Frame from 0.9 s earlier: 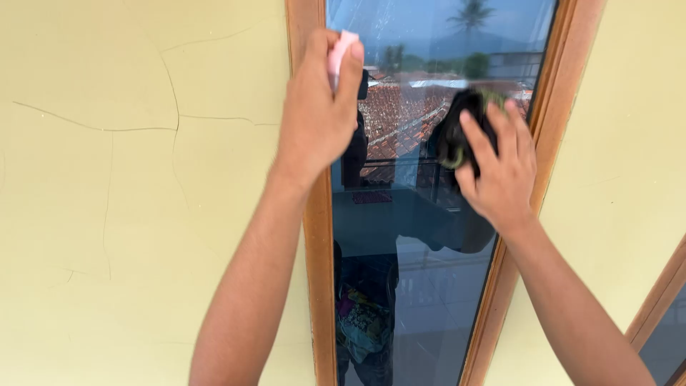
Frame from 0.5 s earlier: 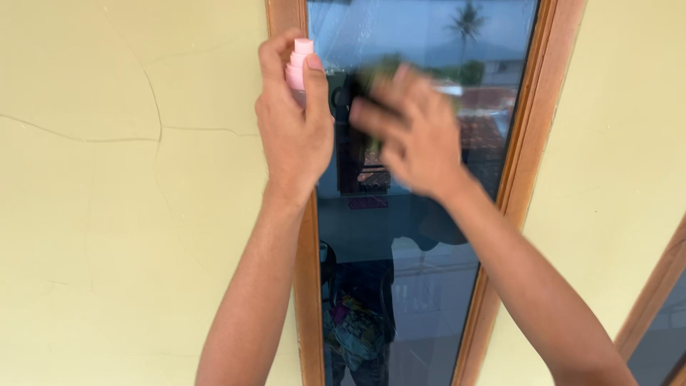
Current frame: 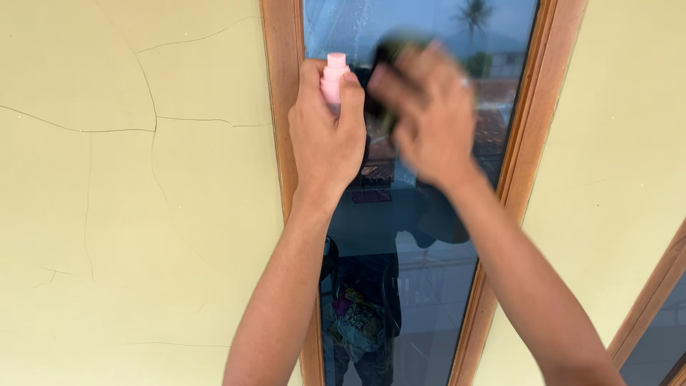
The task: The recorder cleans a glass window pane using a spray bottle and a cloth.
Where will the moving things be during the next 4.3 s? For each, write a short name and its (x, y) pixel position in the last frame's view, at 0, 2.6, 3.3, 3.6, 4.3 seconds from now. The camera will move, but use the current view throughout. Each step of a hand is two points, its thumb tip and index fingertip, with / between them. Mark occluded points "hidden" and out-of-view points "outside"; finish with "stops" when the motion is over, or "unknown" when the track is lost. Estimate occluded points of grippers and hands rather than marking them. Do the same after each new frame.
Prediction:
small pink spray bottle: (333, 84) outside (339, 167) (381, 177) (438, 170)
green and black cloth: (405, 71) hidden (400, 137) (479, 121) (506, 55)
left hand: (349, 73)/(342, 78) outside (357, 148)/(348, 177) (399, 163)/(388, 183) (463, 153)/(448, 174)

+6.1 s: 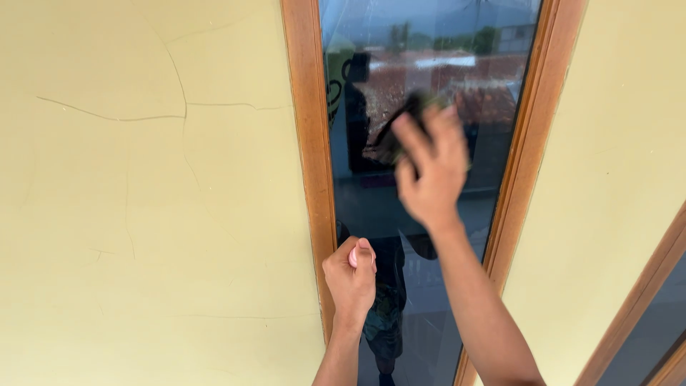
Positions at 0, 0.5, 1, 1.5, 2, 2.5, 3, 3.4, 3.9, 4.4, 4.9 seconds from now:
small pink spray bottle: (354, 258) (350, 274) (350, 291) (340, 274) (356, 311) (388, 307) (381, 317) (372, 323) (407, 314) (382, 320) (365, 334)
green and black cloth: (419, 127) (414, 173) (447, 159) (382, 182) (419, 253) (445, 275) (445, 278) (415, 251) (494, 218) (439, 296) (440, 217)
left hand: (364, 241)/(374, 261) (359, 257)/(364, 283) (358, 270)/(365, 297) (344, 261)/(353, 275) (362, 289)/(371, 317) (395, 288)/(403, 312) (388, 298)/(395, 318) (376, 305)/(386, 323) (424, 299)/(414, 319) (386, 301)/(397, 322) (356, 311)/(365, 343)
right hand: (407, 165)/(405, 132) (397, 202)/(397, 172) (423, 181)/(434, 148) (374, 219)/(360, 191) (415, 270)/(407, 250) (430, 285)/(428, 261) (430, 287)/(431, 267) (398, 274)/(405, 249) (472, 233)/(488, 205) (428, 307)/(440, 284) (427, 239)/(436, 213)

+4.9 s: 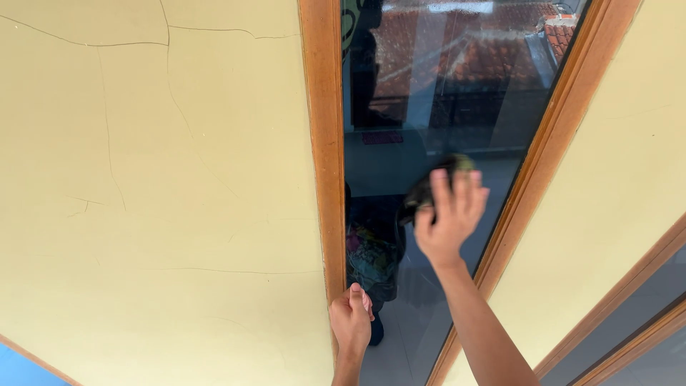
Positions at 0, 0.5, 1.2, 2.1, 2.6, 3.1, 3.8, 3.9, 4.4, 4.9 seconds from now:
small pink spray bottle: (364, 301) (346, 303) (362, 313) (399, 308) (421, 289) (449, 166) (345, 115) (344, 111) (347, 32) outside
green and black cloth: (445, 186) (398, 218) (397, 294) (487, 214) (451, 301) (522, 133) (407, 147) (397, 101) outside outside
left hand: (355, 280)/(364, 310) (344, 282)/(354, 308) (370, 298)/(375, 322) (404, 294)/(412, 315) (433, 275)/(431, 299) (473, 145)/(462, 168) (358, 71)/(371, 126) (361, 67)/(371, 122) outside/(366, 67) outside
right hand: (430, 208)/(441, 181) (387, 238)/(375, 216) (397, 300)/(375, 301) (471, 237)/(480, 212) (435, 308)/(464, 295) (485, 156)/(528, 127) (393, 157)/(369, 139) (405, 122)/(378, 100) (400, 21)/outside outside

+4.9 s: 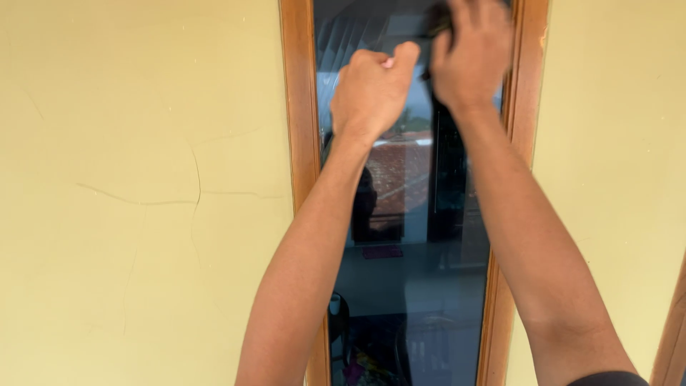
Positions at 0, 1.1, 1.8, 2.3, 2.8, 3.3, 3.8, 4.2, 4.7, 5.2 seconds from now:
small pink spray bottle: (387, 64) (331, 158) (360, 286) (405, 342) (405, 356) (377, 329) (358, 366) (343, 363) (335, 384) outside
green and black cloth: (450, 27) hidden (460, 240) (446, 340) (474, 260) (466, 236) (432, 309) (388, 313) (381, 221) outside
left hand: (404, 50)/(396, 96) (346, 134)/(350, 176) (375, 269)/(372, 296) (422, 327)/(419, 347) (423, 339)/(415, 366) (395, 316)/(397, 342) (361, 341)/(371, 372) (338, 326)/(354, 354) (326, 348)/(330, 351) (322, 370)/(330, 346)

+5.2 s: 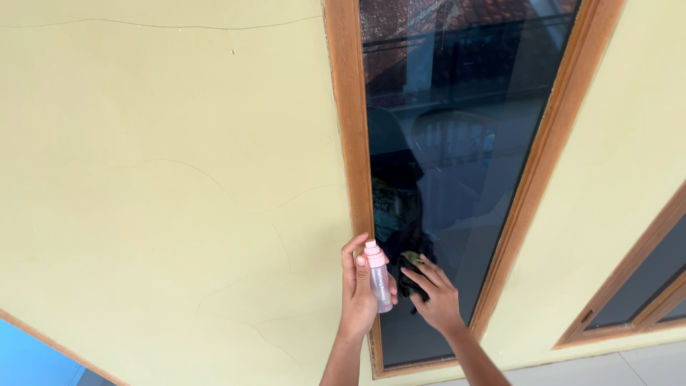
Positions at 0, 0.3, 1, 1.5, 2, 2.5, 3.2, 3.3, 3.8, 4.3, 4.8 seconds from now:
small pink spray bottle: (378, 279) (384, 271) (451, 255) (454, 272) (435, 256) (414, 273) (380, 273) (381, 274) (364, 285) (353, 279) (364, 283)
green and black cloth: (413, 272) (471, 320) (516, 302) (523, 313) (486, 132) (462, 266) (430, 262) (438, 279) (422, 217) (426, 127) (407, 281)
left hand: (368, 255)/(371, 234) (394, 262)/(387, 246) (462, 249)/(455, 235) (460, 265)/(455, 252) (442, 253)/(436, 235) (418, 270)/(412, 249) (388, 271)/(376, 254) (389, 274)/(378, 257) (370, 278)/(358, 261) (360, 276)/(349, 263) (371, 282)/(362, 269)
right hand: (415, 290)/(406, 268) (473, 318)/(477, 298) (528, 302)/(529, 288) (529, 310)/(529, 298) (478, 160)/(491, 125) (450, 260)/(481, 253) (420, 274)/(403, 268) (427, 290)/(409, 286) (400, 237)/(387, 220) (410, 164)/(414, 127) (401, 297)/(393, 288)

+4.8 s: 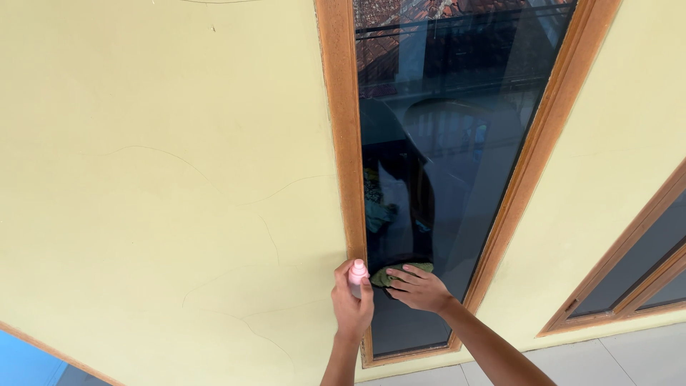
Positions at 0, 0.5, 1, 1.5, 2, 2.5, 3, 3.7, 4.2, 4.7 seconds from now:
small pink spray bottle: (358, 278) (371, 305) (362, 303) (377, 290) (396, 297) (406, 304) (384, 316) (378, 337) (367, 338) (373, 342)
green and black cloth: (401, 276) (421, 238) (409, 275) (424, 243) (474, 199) (445, 300) (409, 273) (398, 289) (394, 296) (461, 271)
left hand: (365, 276)/(356, 263) (378, 297)/(375, 292) (365, 293)/(367, 291) (386, 281)/(381, 281) (405, 288)/(400, 289) (415, 298)/(411, 297) (382, 305)/(390, 311) (366, 317)/(381, 334) (369, 322)/(376, 339) (374, 330)/(380, 346)
right hand: (394, 292)/(387, 282) (400, 259)/(398, 235) (403, 289)/(396, 268) (414, 255)/(413, 234) (454, 218)/(467, 191) (442, 299)/(465, 295) (396, 284)/(392, 267) (392, 298)/(402, 281) (380, 307)/(368, 300) (447, 283)/(467, 267)

